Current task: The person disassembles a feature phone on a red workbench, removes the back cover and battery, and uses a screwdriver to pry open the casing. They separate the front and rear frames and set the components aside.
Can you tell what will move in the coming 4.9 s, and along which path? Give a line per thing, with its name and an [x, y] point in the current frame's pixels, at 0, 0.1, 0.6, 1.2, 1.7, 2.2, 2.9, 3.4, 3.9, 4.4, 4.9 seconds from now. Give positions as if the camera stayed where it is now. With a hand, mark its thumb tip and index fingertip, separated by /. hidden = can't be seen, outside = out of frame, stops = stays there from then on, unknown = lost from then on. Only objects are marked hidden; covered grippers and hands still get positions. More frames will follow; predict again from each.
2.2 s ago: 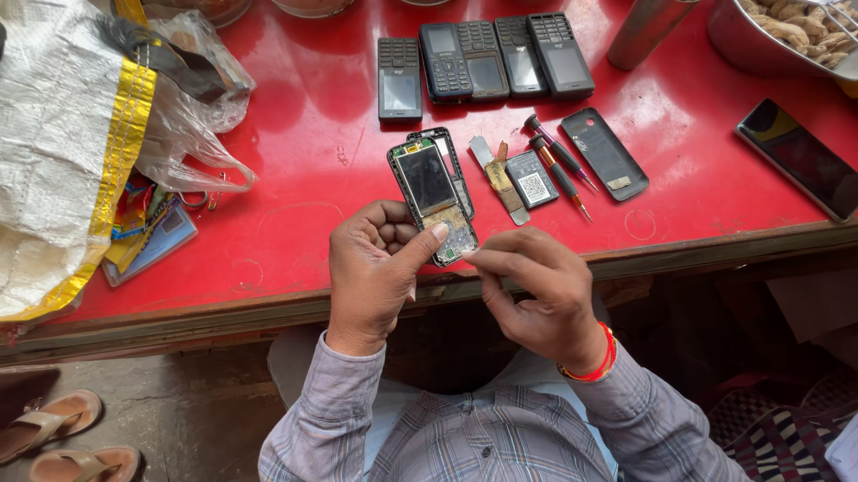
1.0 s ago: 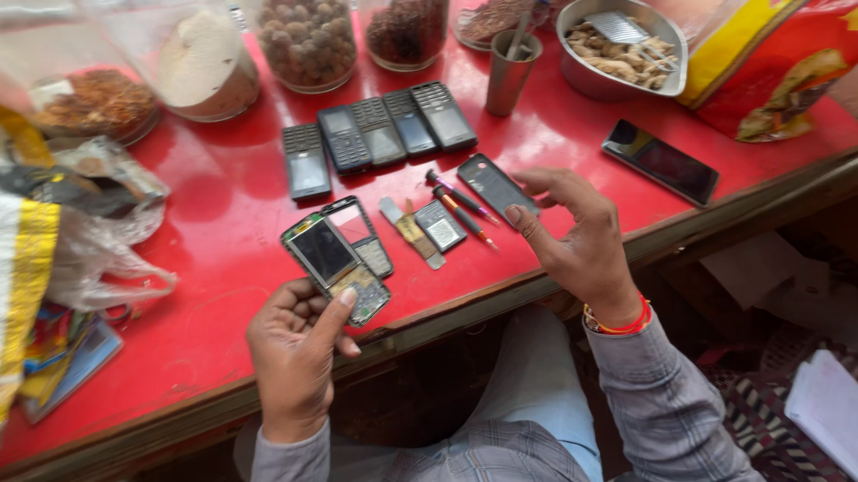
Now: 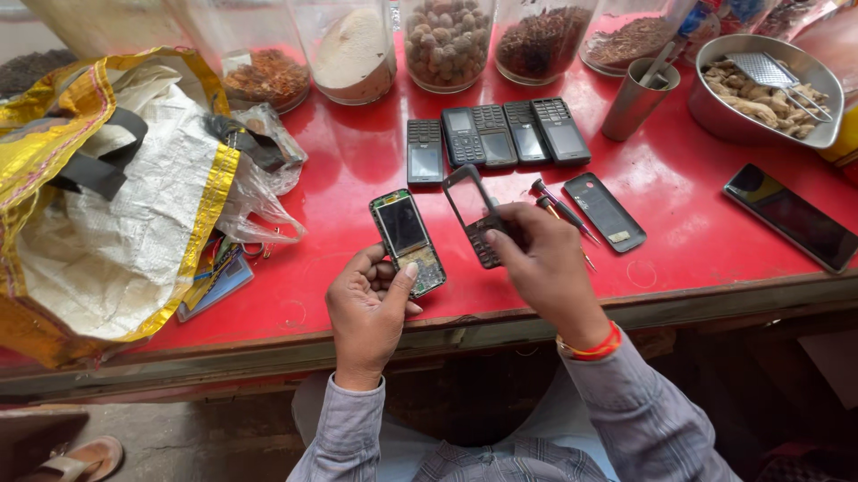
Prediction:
black feature phone body: [408, 242] [411, 241] [406, 241] [410, 233] [421, 241] [436, 250] [449, 252] [452, 258] [455, 262] [460, 253] [468, 263]
black phone front housing with keypad: [477, 216] [462, 221] [416, 239] [410, 234] [421, 240] [436, 249] [448, 254] [451, 258] [454, 263] [459, 252] [468, 260]
left hand: [412, 265]/[402, 244] [415, 265]/[403, 242] [403, 266]/[398, 232] [394, 262]/[397, 229] [417, 273]/[410, 233] [421, 279]/[422, 246] [429, 264]/[433, 245] [436, 267]/[433, 243] [433, 275]/[432, 250] [434, 280]/[424, 235] [428, 273]/[425, 242]
right hand: [488, 233]/[483, 220] [480, 242]/[469, 226] [442, 248]/[436, 234] [433, 244]/[434, 229] [440, 222]/[440, 179] [436, 210]/[425, 201] [487, 238]/[476, 222] [494, 246]/[482, 229] [492, 256]/[484, 242] [500, 229]/[474, 224] [498, 272]/[500, 232]

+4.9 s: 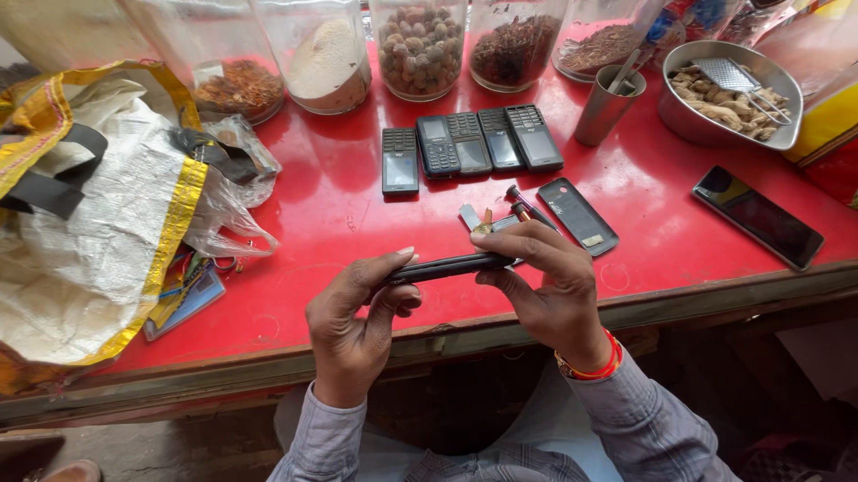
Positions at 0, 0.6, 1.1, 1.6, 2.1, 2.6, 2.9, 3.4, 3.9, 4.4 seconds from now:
black feature phone body: [449, 269] [430, 275] [419, 292] [410, 252] [421, 257] [416, 243] [414, 250] [405, 254] [418, 256] [411, 253]
black phone front housing with keypad: [449, 266] [430, 274] [420, 291] [410, 252] [421, 257] [416, 243] [414, 250] hidden hidden hidden
black phone back cover with sticker: [578, 217] [578, 217] [578, 217] [578, 217] [581, 213] [601, 221] [596, 225] [580, 222] stops
left hand: [409, 280]/[405, 250] [412, 287]/[409, 264] [416, 298]/[412, 274] [427, 299]/[428, 274] [407, 279]/[398, 258] [444, 257]/[381, 219] [428, 265]/[383, 235] [373, 256]/[411, 241] [384, 257]/[424, 239] [432, 292]/[417, 237]
right hand: [480, 277]/[479, 238] [458, 275]/[448, 254] [436, 285]/[426, 272] [569, 257]/[572, 238] [586, 242]/[597, 221] [608, 240]/[625, 224] [608, 237]/[630, 222] [604, 244]/[602, 230] [606, 231]/[613, 223] [543, 252]/[541, 243]

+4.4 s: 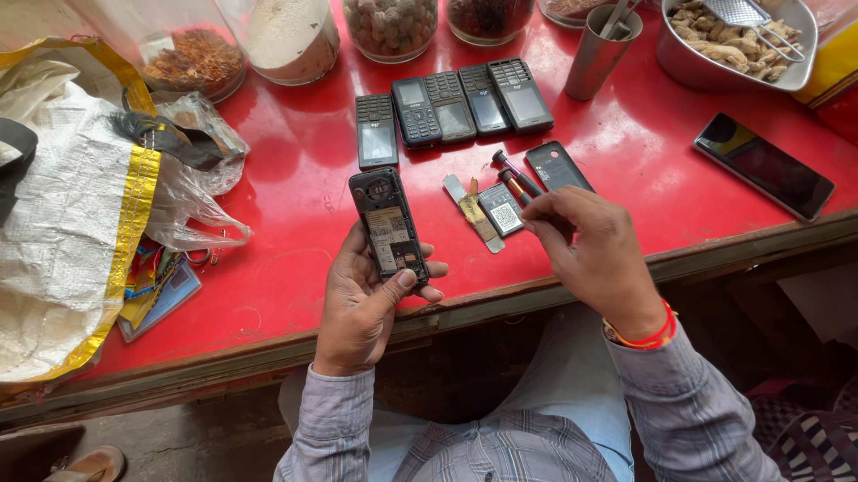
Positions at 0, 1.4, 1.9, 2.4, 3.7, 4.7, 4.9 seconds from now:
black feature phone body: [389, 230] [410, 232] [409, 222] [411, 216] [393, 230] [442, 254] [442, 265]
black phone back cover with sticker: [559, 171] [559, 171] [564, 181] [436, 199] [399, 226] [440, 254] [440, 263]
left hand: [414, 270]/[395, 212] [418, 271]/[395, 208] [424, 261]/[405, 211] [428, 262]/[404, 202] [390, 239]/[403, 196] [406, 260]/[410, 233] [406, 266]/[414, 243]
right hand: [529, 219]/[527, 210] [413, 217]/[421, 200] [565, 189]/[590, 170] [431, 216]/[447, 207] [401, 295]/[404, 157] [476, 253]/[472, 229] [482, 267]/[475, 243]

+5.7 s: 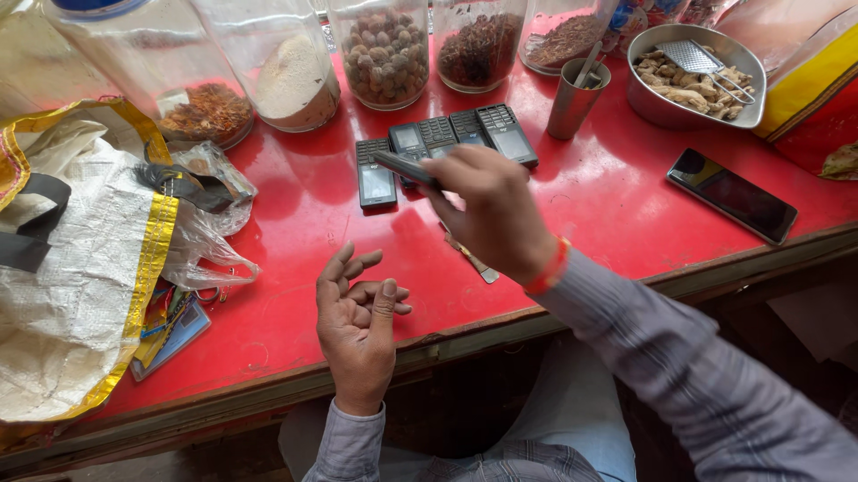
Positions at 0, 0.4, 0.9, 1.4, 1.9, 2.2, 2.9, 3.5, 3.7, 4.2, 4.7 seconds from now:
black feature phone body: [406, 170] [375, 167] stops
black phone front housing with keypad: [406, 167] [375, 167] stops
dark grey feature phone: [440, 137] [440, 137] [442, 147] [477, 168] [450, 280] [428, 261] [442, 263] [403, 262] stops
dark grey phone back cover: hidden hidden hidden [478, 174] [454, 275] [432, 256] [440, 257] [402, 255] stops
left hand: [391, 283]/[354, 246] [391, 286]/[358, 248] [394, 288]/[367, 251] [411, 291]/[380, 252] [448, 302]/[417, 247] [432, 287]/[393, 251] [429, 289]/[424, 246] [428, 284]/[354, 224] [436, 287]/[355, 224] [446, 286]/[366, 225] [439, 282]/[359, 225]
right hand: [434, 191]/[433, 175] [387, 206]/[387, 203] [459, 187]/[431, 108] [524, 196]/[451, 128] [507, 258]/[415, 245] [468, 254]/[461, 235] [449, 222]/[431, 219] [457, 298]/[442, 270] [452, 295]/[432, 266] [455, 305]/[426, 255] [452, 291]/[417, 236]

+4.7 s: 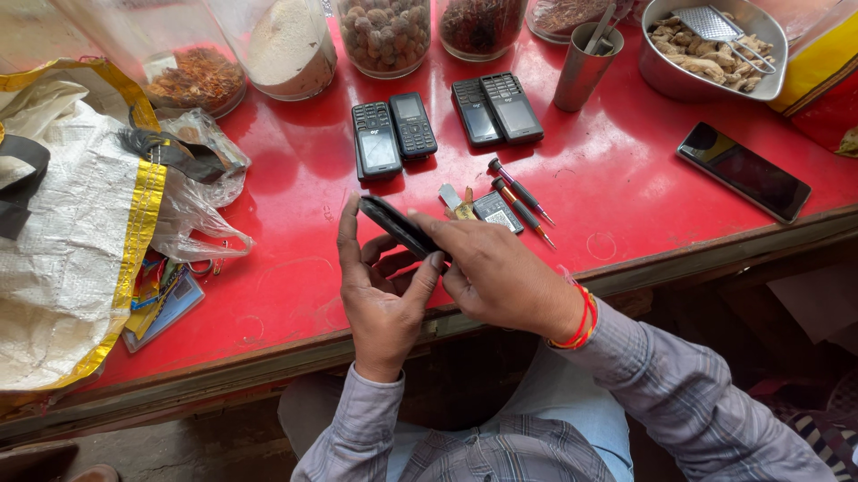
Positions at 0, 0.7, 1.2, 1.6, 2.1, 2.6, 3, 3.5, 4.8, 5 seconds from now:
dark grey feature phone: [401, 230] [392, 238] [355, 234] [375, 230] [377, 230] [380, 228] stops
dark grey phone back cover: [404, 226] [432, 206] [428, 213] stops
left hand: [436, 257]/[354, 197] [411, 262]/[352, 198] [348, 256]/[329, 205] [348, 252]/[359, 205] [348, 245]/[358, 202] [355, 244]/[362, 201] [355, 241]/[361, 197] [357, 243]/[362, 196] [345, 234]/[359, 192] [347, 236]/[360, 192]
right hand: [449, 267]/[414, 209] [480, 229]/[460, 207] [478, 237]/[473, 216] [497, 224]/[495, 207] [540, 221]/[538, 197] [550, 222]/[560, 190] [556, 222]/[571, 188] [559, 215]/[563, 186] [562, 226]/[557, 187] [564, 224]/[568, 183]

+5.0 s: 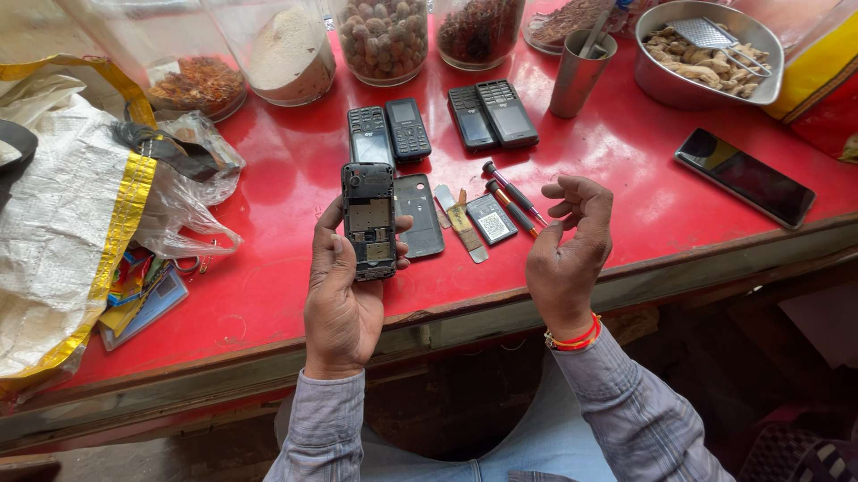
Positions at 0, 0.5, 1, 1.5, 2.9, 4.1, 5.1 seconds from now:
dark grey feature phone: [369, 221] [373, 222] [373, 222] [379, 223] [397, 239] stops
purple and black screwdriver: [515, 194] [515, 194] [542, 167] [492, 211] [502, 216] [493, 231] [501, 232]
left hand: [334, 234]/[350, 192] [341, 231]/[358, 191] [344, 229]/[357, 192] [345, 229]/[363, 195] [360, 239]/[387, 210] [362, 248]/[388, 214] [368, 249]/[394, 218]
right hand: [560, 229]/[562, 185] [522, 180]/[530, 170] [535, 171]/[540, 158] [476, 220]/[482, 199] [488, 221]/[503, 200] [474, 233]/[486, 215] [475, 235]/[513, 196]

